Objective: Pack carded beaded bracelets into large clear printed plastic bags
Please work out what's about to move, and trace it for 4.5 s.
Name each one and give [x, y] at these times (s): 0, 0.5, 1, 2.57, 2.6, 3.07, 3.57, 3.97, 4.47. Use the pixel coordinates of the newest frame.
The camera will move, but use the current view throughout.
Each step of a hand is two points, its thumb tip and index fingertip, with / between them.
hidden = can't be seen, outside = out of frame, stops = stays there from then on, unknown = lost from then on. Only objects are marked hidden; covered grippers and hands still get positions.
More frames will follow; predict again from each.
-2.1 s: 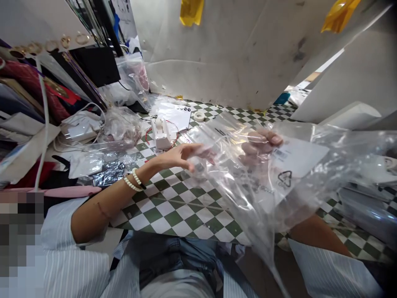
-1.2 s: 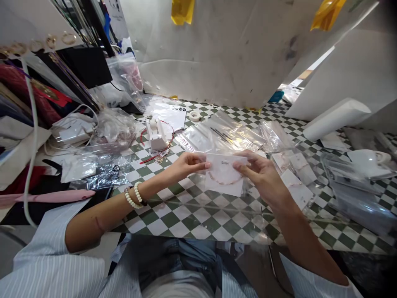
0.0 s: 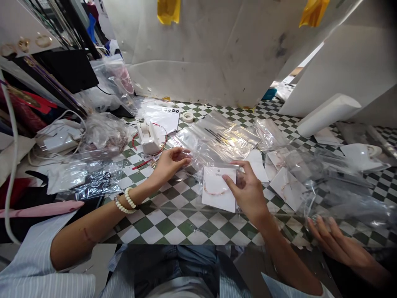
large clear printed plastic bag: [214, 192] [214, 192] [214, 192] [215, 178] [216, 178] [209, 170] [208, 158] [215, 148] [246, 144]
pink beaded bracelet on white card: [219, 189] [216, 187] [219, 187] [215, 188] [215, 188] [238, 187] [256, 189] stops
left hand: [195, 159]/[191, 153] [187, 152]/[183, 138] [227, 190]/[228, 186] [228, 139]/[231, 139] [222, 139]/[225, 138] [202, 139]/[204, 141] [208, 122]/[207, 122] [218, 108]/[213, 99] [224, 126]/[223, 112]
right hand: [224, 173]/[229, 164] [283, 175]/[284, 173] [274, 175]/[272, 177] [249, 182]/[258, 171] [243, 186]/[252, 171] [241, 203]/[234, 192] [257, 184]/[261, 170] [248, 153]/[249, 152] [287, 118]/[284, 115]

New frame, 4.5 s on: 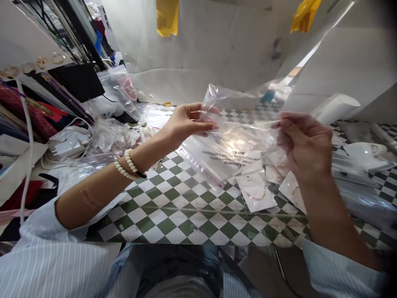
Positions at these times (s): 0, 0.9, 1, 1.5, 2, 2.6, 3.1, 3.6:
large clear printed plastic bag: [241, 145] [211, 148] [211, 144] [212, 99] [263, 137] [238, 143] [216, 158] [220, 159]
pink beaded bracelet on white card: [256, 191] [256, 191] [255, 190] [261, 198] [260, 184] [260, 144] [234, 146] [221, 148]
left hand: [220, 128]/[218, 115] [194, 110]/[194, 116] [193, 106]/[193, 109] [201, 96]/[197, 80] [225, 127]/[232, 125] [235, 118]/[267, 126] [261, 100]/[291, 117] [258, 61]/[288, 88]
right hand: [279, 119]/[277, 116] [257, 183]/[246, 168] [255, 187]/[244, 170] [256, 195]/[256, 187] unknown

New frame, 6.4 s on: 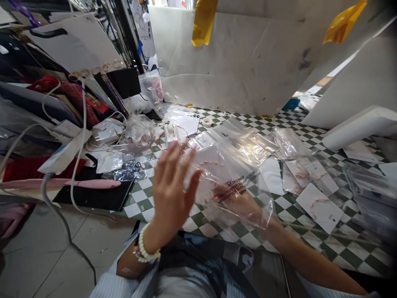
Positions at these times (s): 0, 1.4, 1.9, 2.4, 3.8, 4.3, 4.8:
large clear printed plastic bag: [228, 180] [204, 200] [207, 205] [207, 203] [208, 218] [210, 215] [208, 212]
pink beaded bracelet on white card: [208, 161] [215, 224] stops
pink beaded bracelet on white card: [319, 208] [319, 208] [319, 208] [319, 208] [318, 207] [292, 176] [259, 136]
left hand: [203, 172]/[200, 150] [188, 204]/[179, 182] [197, 224]/[204, 217] [206, 224]/[211, 220] [201, 230]/[207, 208] [203, 163]/[209, 159] [206, 158]/[204, 159]

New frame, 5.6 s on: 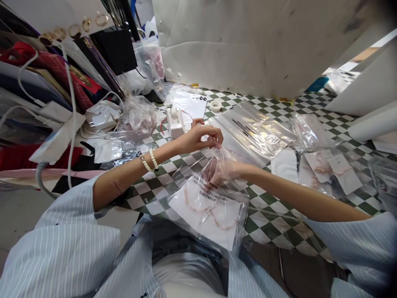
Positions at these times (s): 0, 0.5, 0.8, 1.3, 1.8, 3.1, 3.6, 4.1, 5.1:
large clear printed plastic bag: [208, 203] [210, 200] [212, 200] [210, 202] [206, 206] [204, 195] [201, 187] [196, 190] [191, 196]
pink beaded bracelet on white card: [320, 165] [320, 165] [322, 169] [338, 152] [251, 149] [206, 141] [182, 167] [168, 181] [174, 189]
left hand: [221, 142]/[218, 146] [214, 144]/[208, 146] [214, 143]/[208, 145] [210, 142]/[205, 144] [242, 148]/[239, 148] [204, 139]/[202, 142] [206, 134]/[203, 139] [204, 138]/[208, 128] [184, 190]/[185, 163]
right hand: [204, 190]/[211, 187] [313, 149]/[304, 147] [319, 169]/[307, 153] [346, 147]/[346, 148] [254, 147]/[249, 127] [208, 148]/[215, 142] [192, 164]/[194, 159] [186, 170]/[188, 167] [246, 154]/[233, 157]

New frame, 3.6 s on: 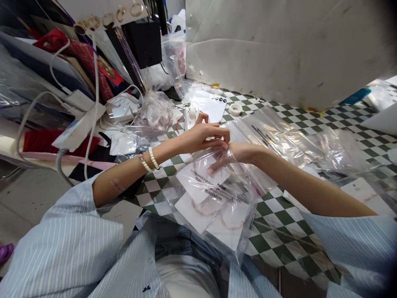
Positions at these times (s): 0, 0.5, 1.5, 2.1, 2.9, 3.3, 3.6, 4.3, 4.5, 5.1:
large clear printed plastic bag: [214, 197] [207, 198] [201, 203] [209, 201] [215, 208] [210, 201] [213, 203] [209, 206] [209, 206] [209, 211]
pink beaded bracelet on white card: [202, 176] [183, 187] [191, 200] stops
pink beaded bracelet on white card: [367, 197] [367, 197] [367, 197] [366, 203] [305, 181] [335, 142] [266, 123] [247, 169] [248, 174] [245, 188]
left hand: [226, 141]/[222, 145] [223, 145]/[228, 135] [194, 195]/[199, 168] [213, 251]/[239, 226] [277, 187]/[275, 187] [237, 170]/[237, 157] [246, 175]/[241, 172] [228, 206]/[239, 215] [238, 193]/[235, 199] [211, 220]/[216, 201]
right hand: [208, 171]/[210, 166] [199, 176]/[201, 172] [271, 169]/[253, 169] [352, 204]/[367, 196] unknown

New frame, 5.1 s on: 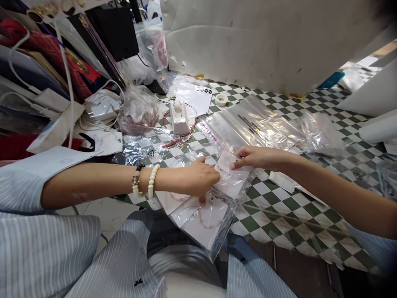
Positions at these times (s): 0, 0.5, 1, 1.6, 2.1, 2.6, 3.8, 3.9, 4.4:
large clear printed plastic bag: [202, 200] [199, 200] [199, 195] [201, 190] [199, 202] [198, 195] [209, 204] [209, 204] [223, 190]
pink beaded bracelet on white card: [208, 221] [208, 221] [208, 221] [208, 221] [208, 221] [208, 221] [208, 221] [208, 221] [242, 237]
pink beaded bracelet on white card: [186, 210] [186, 210] [186, 210] [186, 210] [186, 210] [186, 210] [186, 210] [186, 210] [211, 209]
pink beaded bracelet on white card: [172, 195] [172, 195] [172, 195] [172, 195] [172, 195] [172, 195] [172, 195] [172, 195] [195, 198]
pink beaded bracelet on white card: [232, 174] [228, 178] [229, 188] [224, 194] [224, 215] [219, 220] [231, 226] [231, 226] [252, 227]
left hand: [204, 208]/[208, 190] [207, 200]/[208, 194] [206, 190]/[199, 179] [236, 245]/[243, 217] [226, 264]/[237, 242] [203, 229]/[210, 233] [190, 208]/[193, 184] [181, 189]/[183, 169] [192, 145]/[195, 143]
right hand: [227, 173]/[236, 172] [221, 175]/[225, 171] [227, 190]/[229, 186] [228, 197]/[232, 191] [217, 212]/[224, 205] [221, 205]/[219, 204] [281, 173]/[276, 163] [296, 182]/[288, 179] [283, 180]/[285, 183]

